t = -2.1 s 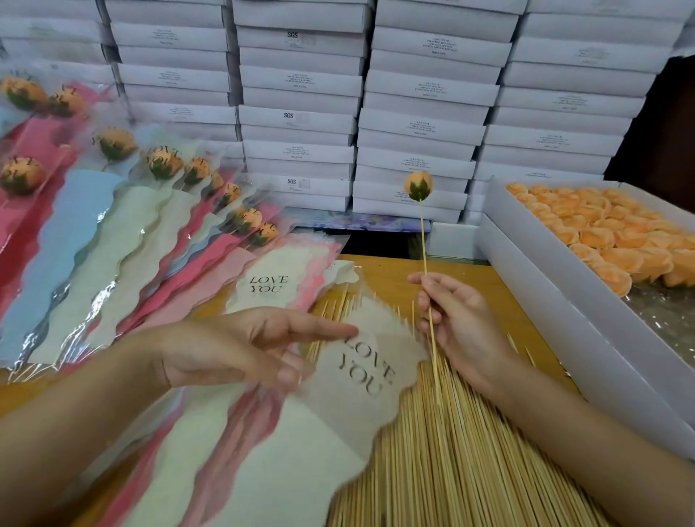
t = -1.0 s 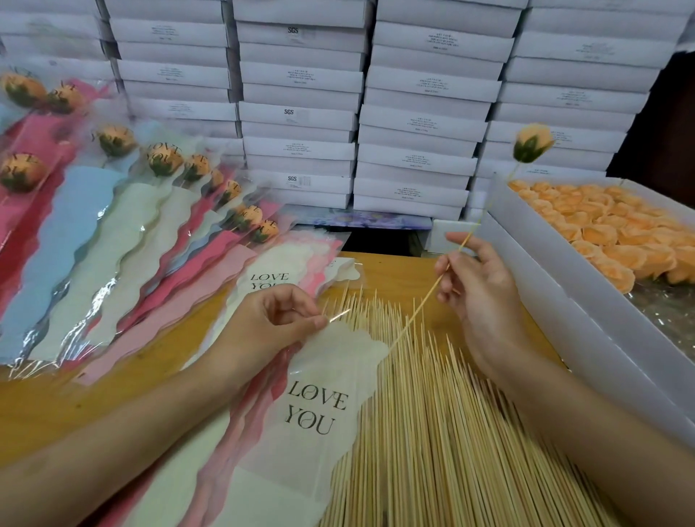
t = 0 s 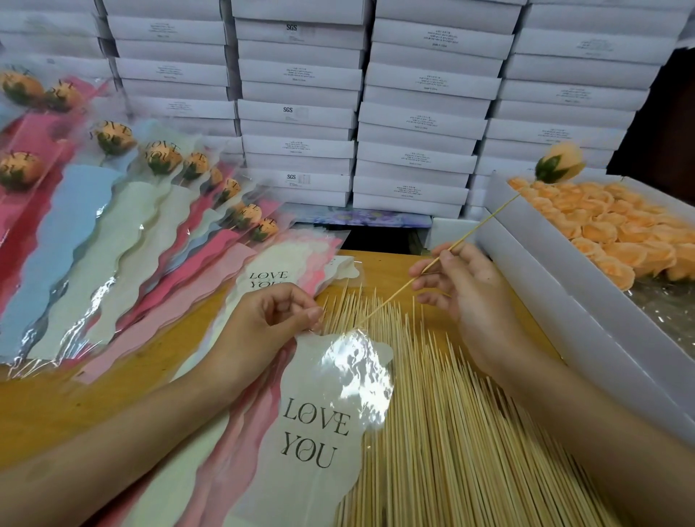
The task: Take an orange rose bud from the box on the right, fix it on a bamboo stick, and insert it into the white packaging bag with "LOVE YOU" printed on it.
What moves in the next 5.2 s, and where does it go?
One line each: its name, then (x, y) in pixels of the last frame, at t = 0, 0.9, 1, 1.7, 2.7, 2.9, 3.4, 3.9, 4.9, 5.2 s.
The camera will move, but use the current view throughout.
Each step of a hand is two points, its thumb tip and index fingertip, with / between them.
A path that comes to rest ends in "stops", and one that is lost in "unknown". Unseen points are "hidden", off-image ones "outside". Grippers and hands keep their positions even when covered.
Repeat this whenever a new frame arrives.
orange rose on a bamboo stick: (559, 164) (440, 194) (463, 188) (490, 177) (442, 225) (437, 227) (445, 245) (460, 261) (380, 297) (372, 316)
white LOVE YOU packaging bag: (295, 473) (293, 461) (298, 451) (298, 434) (294, 435) (294, 435) (284, 434) (276, 434) (279, 429) (279, 429)
left hand: (320, 309)/(318, 317) (319, 304)/(320, 293) (320, 307)/(324, 291) (358, 369)/(353, 357) (346, 370)/(339, 384) (342, 368)/(361, 350) (340, 367)/(336, 378) (339, 371)/(347, 350) (341, 359)/(357, 351) (340, 365)/(351, 359)
right hand: (442, 251)/(431, 254) (378, 295)/(370, 302) (393, 284)/(383, 281) (424, 255)/(430, 227) (424, 262)/(395, 259) (419, 262)/(387, 269) (450, 264)/(450, 264) (466, 260)/(470, 247) (393, 279)/(383, 275) (376, 295)/(380, 293)

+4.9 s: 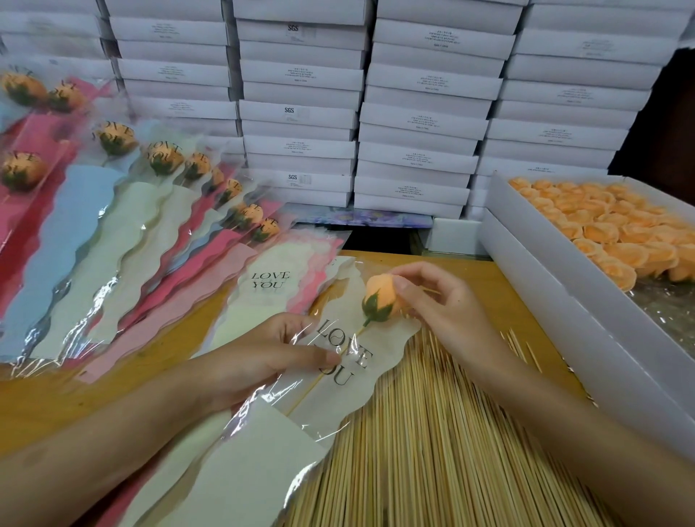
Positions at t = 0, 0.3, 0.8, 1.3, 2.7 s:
orange rose on a bamboo stick: (381, 298) (374, 316) (367, 325) (354, 346) (336, 346)
left hand: (342, 359)/(358, 352) (341, 365)/(352, 359) (345, 332)/(358, 340) (332, 328)/(342, 331) (318, 314)/(346, 310)
right hand: (394, 280)/(384, 276) (377, 296)/(381, 294) (381, 293)/(393, 299) (385, 289)/(392, 302) (398, 282)/(392, 302)

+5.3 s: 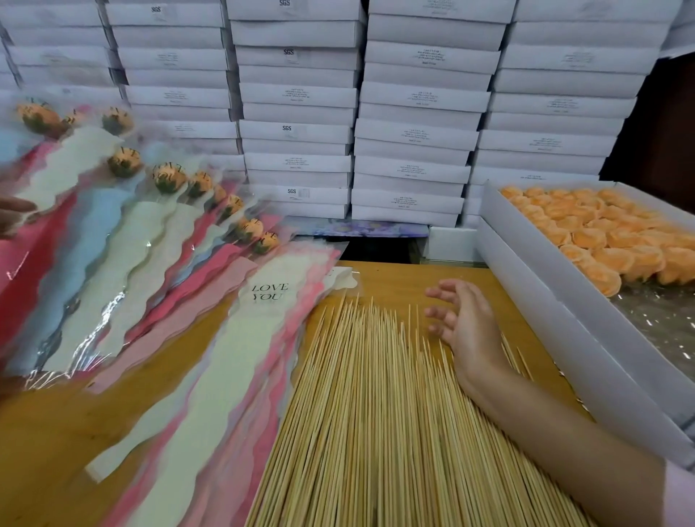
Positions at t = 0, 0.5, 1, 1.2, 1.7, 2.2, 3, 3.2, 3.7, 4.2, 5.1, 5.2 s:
orange rose bud: (602, 278) (602, 278) (602, 278) (602, 278) (602, 278) (602, 278) (601, 278) (599, 275) (596, 265) (600, 196) (360, 318) (355, 325)

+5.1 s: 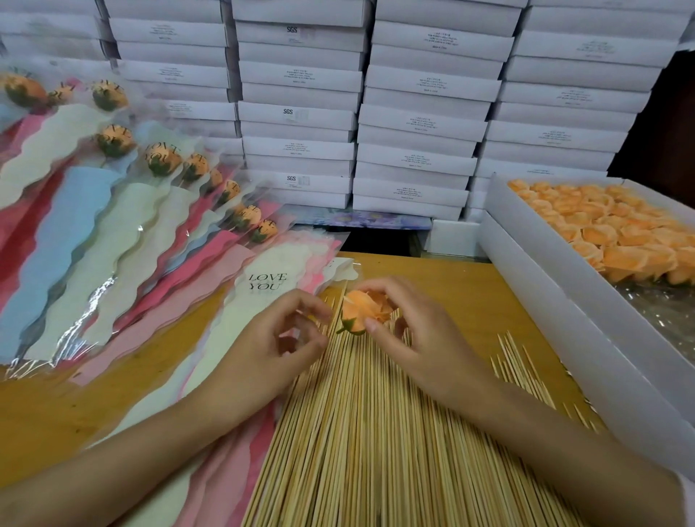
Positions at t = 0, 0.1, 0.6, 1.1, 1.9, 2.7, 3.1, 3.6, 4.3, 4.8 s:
orange rose bud: (364, 311) (359, 318) (326, 307) (308, 297) (306, 297) (307, 296) (302, 297) (303, 300) stops
bamboo stick: hidden hidden hidden hidden (404, 374) (474, 430) (458, 423) stops
left hand: (327, 340)/(332, 322) (336, 349)/(339, 303) (331, 332)/(327, 311) (318, 314)/(318, 290) (314, 313)/(319, 290) (308, 306)/(310, 284) (307, 308)/(306, 289) (313, 309)/(308, 291) stops
right hand: (361, 319)/(349, 292) (357, 327)/(347, 295) (367, 320)/(368, 286) (373, 336)/(372, 312) (392, 304)/(392, 265) (359, 329)/(336, 311) (348, 345)/(324, 332) (351, 341)/(324, 335) stops

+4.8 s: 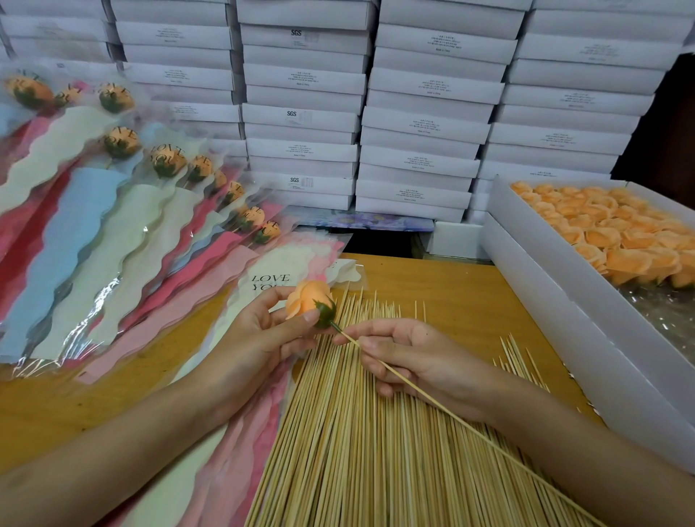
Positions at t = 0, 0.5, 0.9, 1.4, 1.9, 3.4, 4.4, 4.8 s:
orange rose bud: (312, 303) (317, 309) (286, 263) (296, 194) (393, 187) (398, 192) (446, 198) (445, 223)
bamboo stick: (462, 422) (461, 424) (401, 375) (396, 335) (418, 330) (418, 322) (438, 308) (437, 319)
white LOVE YOU packaging bag: (223, 331) (223, 331) (223, 331) (223, 331) (223, 331) (227, 366) (301, 439) (294, 461)
left hand: (317, 314)/(317, 294) (320, 321)/(324, 295) (286, 267)/(291, 259) (239, 272)/(244, 260) (266, 314)/(267, 286) (246, 277)/(257, 260) (321, 378)/(352, 334) (332, 377)/(358, 320)
right hand: (354, 342)/(328, 340) (357, 345)/(333, 336) (360, 340)/(339, 350) (378, 314)/(356, 316) (406, 293)/(387, 289) (407, 291)/(390, 288) (434, 282)/(419, 279) (432, 282)/(422, 288)

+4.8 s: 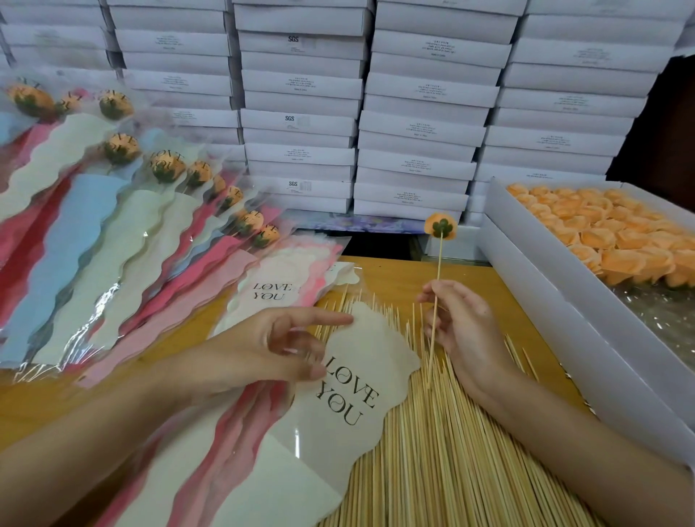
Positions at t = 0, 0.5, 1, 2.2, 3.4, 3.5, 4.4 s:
orange rose bud: (441, 226) (453, 195) (569, 175) (457, 210) (475, 203) (469, 201) (473, 225)
bamboo stick: (434, 321) (428, 309) (451, 277) (380, 326) (394, 312) (391, 313) (382, 332)
white LOVE YOU packaging bag: (293, 462) (279, 475) (271, 481) (282, 483) (293, 453) (291, 455) (282, 459)
left hand: (330, 379)/(355, 323) (313, 346)/(336, 309) (317, 329)/(309, 326) (318, 320)/(315, 327) (350, 378)/(332, 374) (352, 385)/(339, 376) (345, 381)/(334, 377)
right hand: (429, 284)/(419, 290) (427, 283)/(414, 285) (453, 264)/(446, 257) (387, 302)/(378, 304) (401, 290)/(396, 272) (397, 292)/(390, 275) (450, 268)/(439, 243)

